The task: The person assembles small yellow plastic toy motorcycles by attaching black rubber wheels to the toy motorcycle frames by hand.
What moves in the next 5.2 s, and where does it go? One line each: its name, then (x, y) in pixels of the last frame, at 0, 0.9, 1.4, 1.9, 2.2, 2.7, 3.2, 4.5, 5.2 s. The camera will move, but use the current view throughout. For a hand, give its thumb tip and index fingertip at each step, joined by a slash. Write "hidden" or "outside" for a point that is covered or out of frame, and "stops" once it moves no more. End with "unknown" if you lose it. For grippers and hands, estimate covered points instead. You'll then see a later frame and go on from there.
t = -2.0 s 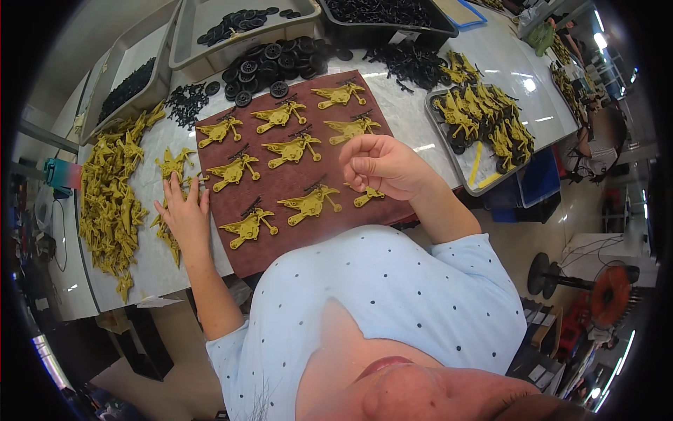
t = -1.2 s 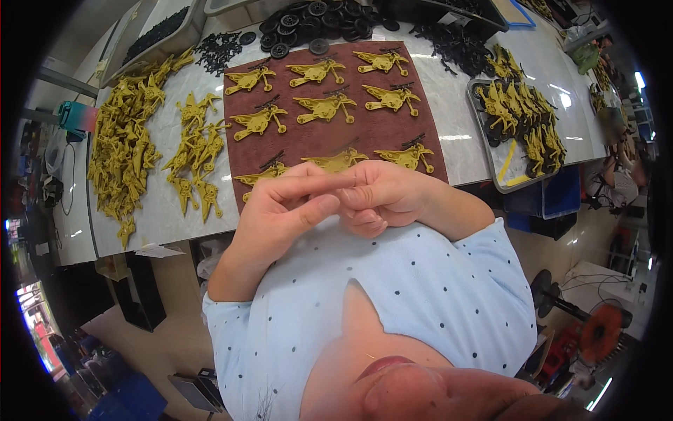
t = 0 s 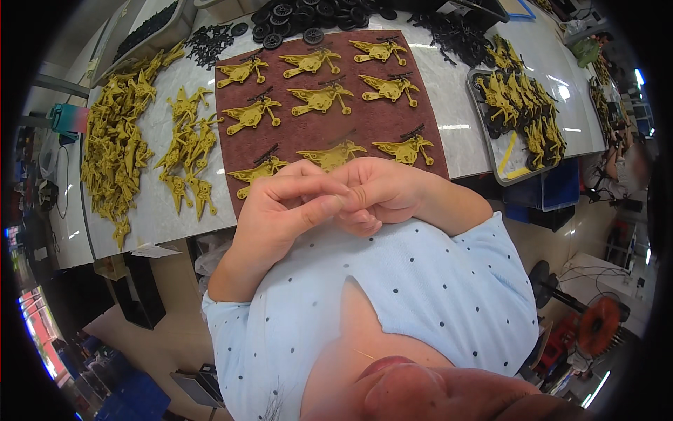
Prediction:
left hand: (337, 206)/(345, 192) (338, 208)/(345, 190) (327, 205)/(334, 187) (319, 212)/(329, 188) (312, 217)/(326, 189) (310, 218)/(319, 191) (326, 211)/(325, 197) (333, 219)/(337, 200) (327, 213)/(336, 194)
right hand: (339, 197)/(340, 208) (338, 203)/(342, 210) (338, 200)/(347, 208) (339, 197)/(350, 210) (341, 199)/(354, 209) (336, 196)/(351, 213) (338, 201)/(359, 219) (341, 211)/(360, 226) (340, 181)/(347, 203)

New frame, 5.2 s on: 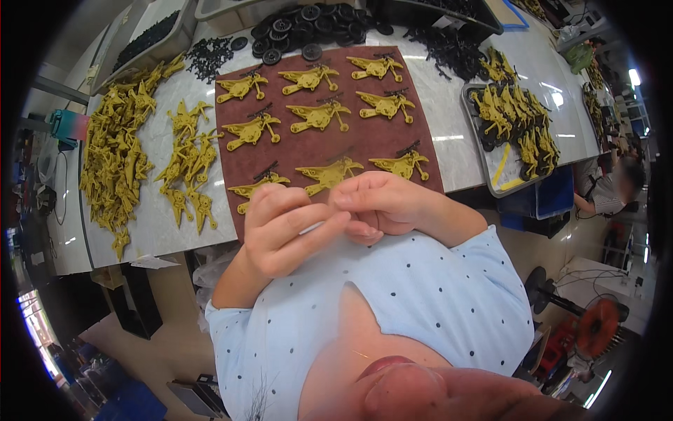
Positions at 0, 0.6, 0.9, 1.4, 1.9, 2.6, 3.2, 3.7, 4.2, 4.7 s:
black toy wheel: (271, 57) (271, 57) (271, 57) (264, 52) (211, 102) (213, 96) (222, 99) stops
black toy wheel: (311, 53) (311, 53) (311, 53) (291, 53) (256, 96) stops
left hand: (325, 230)/(335, 213) (236, 109)/(235, 101) (260, 61)/(254, 57) (267, 54)/(255, 41) (221, 111)/(212, 94) (219, 108)/(215, 89) (226, 108)/(219, 91) (299, 40)/(296, 33) (293, 77)/(288, 68) (287, 103)/(284, 86)
right hand: (338, 200)/(345, 220) (387, 108)/(378, 106) (325, 53)/(328, 47) (294, 65)/(296, 50) (268, 102)/(254, 89) (273, 101)/(260, 96) (284, 68)/(280, 62) (327, 32)/(331, 27) (343, 79)/(340, 73) (338, 82)/(337, 74)

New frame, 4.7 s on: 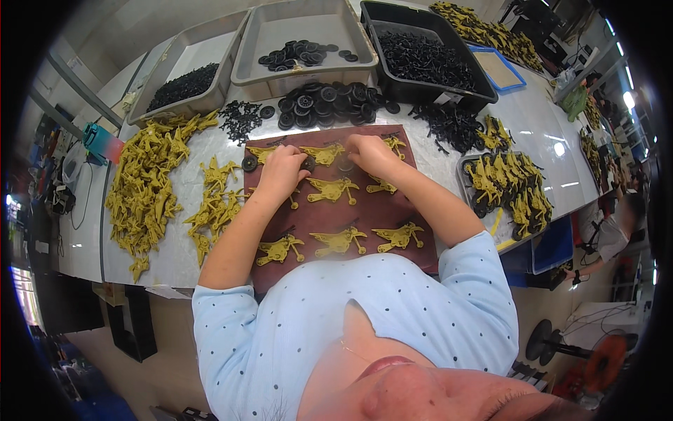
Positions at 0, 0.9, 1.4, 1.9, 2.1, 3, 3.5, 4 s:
black toy wheel: hidden (369, 109) (394, 121) (400, 158) stops
black toy wheel: (392, 106) (392, 106) (392, 106) (392, 106) (392, 106) (395, 108) (409, 192) (407, 194)
left hand: (306, 173)/(305, 157) (316, 138)/(314, 127) (346, 105)/(348, 103) (360, 149)/(362, 142) (360, 155)/(363, 144) (358, 121)/(359, 116) (351, 112)/(352, 112) (361, 116)/(360, 112)
right hand: (351, 157)/(350, 149) (363, 120)/(369, 116) (395, 121)/(395, 118) (400, 155)/(402, 152) (399, 156)/(404, 151) (396, 111)/(398, 108) (412, 189)/(410, 186) (409, 192)/(414, 186)

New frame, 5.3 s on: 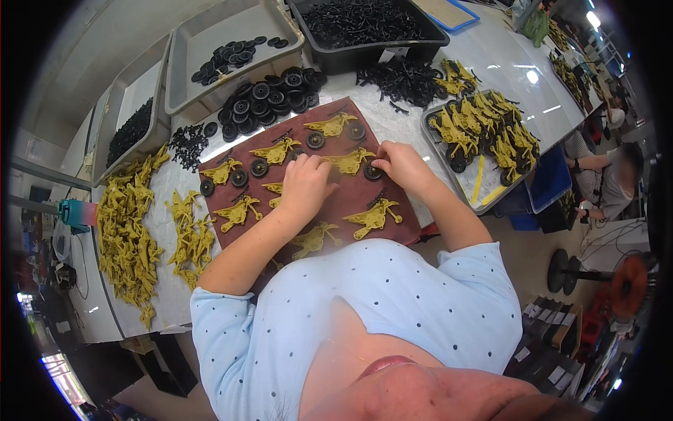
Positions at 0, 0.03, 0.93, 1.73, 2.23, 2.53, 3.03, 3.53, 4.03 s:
black toy wheel: hidden hidden hidden hidden hidden hidden hidden (237, 101) (210, 182)
left hand: (331, 185)/(329, 168) (331, 184)/(328, 167) (256, 92)/(254, 92) (279, 222)/(278, 210) (276, 214)/(266, 195) (276, 215)/(268, 198) (247, 114)/(238, 108) (246, 100)/(236, 97) (219, 178)/(213, 171)
right hand: (375, 160)/(382, 155) (375, 156)/(381, 152) (311, 105)/(309, 98) (321, 189)/(324, 182) (320, 190)/(323, 182) (319, 187)/(320, 180) (265, 106)/(268, 98) stops

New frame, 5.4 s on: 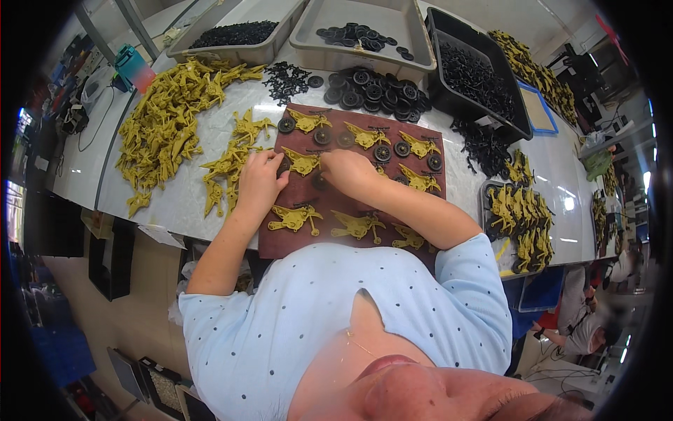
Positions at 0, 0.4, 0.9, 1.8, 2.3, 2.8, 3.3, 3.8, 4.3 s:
black toy wheel: hidden hidden hidden (323, 213) (317, 223) (311, 233) stops
black toy wheel: (314, 81) (314, 81) (314, 81) (302, 109) (292, 133) (270, 226) stops
left hand: (285, 173)/(280, 154) (287, 175)/(281, 158) (285, 174)/(274, 167) (324, 84)/(320, 72) (301, 145)/(298, 116) (278, 233)/(270, 213) (281, 236)/(273, 216) (278, 238)/(272, 217) (324, 92)/(320, 87)
right hand: (327, 174)/(330, 168) (326, 176)/(327, 170) (325, 166)/(329, 160) (334, 222)/(323, 199) (325, 239)/(316, 223) (326, 238)/(318, 224) (326, 236)/(315, 224) (333, 179)/(330, 162) (370, 92)/(376, 82)

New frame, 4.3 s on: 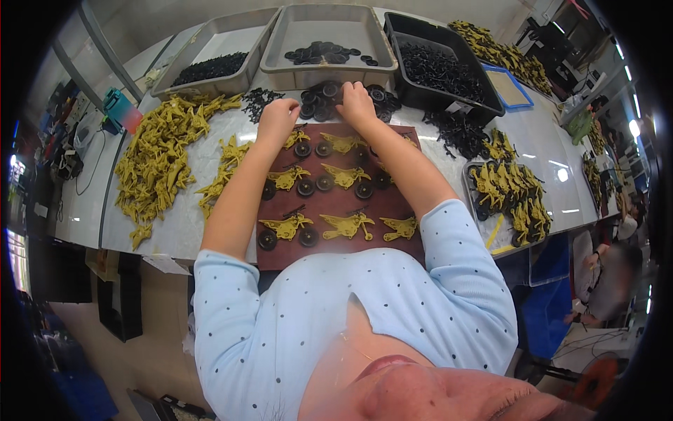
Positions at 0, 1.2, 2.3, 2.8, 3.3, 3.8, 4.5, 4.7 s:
black toy wheel: hidden hidden hidden hidden hidden (373, 96) (420, 230) (421, 238)
left hand: (299, 109)/(295, 105) (317, 248)/(327, 224) (325, 248)/(324, 223) (314, 248)/(313, 220) (325, 179)/(325, 167) (309, 114)/(303, 106) (383, 246)/(397, 227) (381, 248)/(396, 230)
right hand: (342, 102)/(346, 92) (372, 226)/(371, 218) (374, 240)/(374, 230) (371, 236)/(371, 226) (389, 128)/(388, 123) (371, 112)/(375, 109) (427, 228)/(423, 223) (427, 238)/(425, 232)

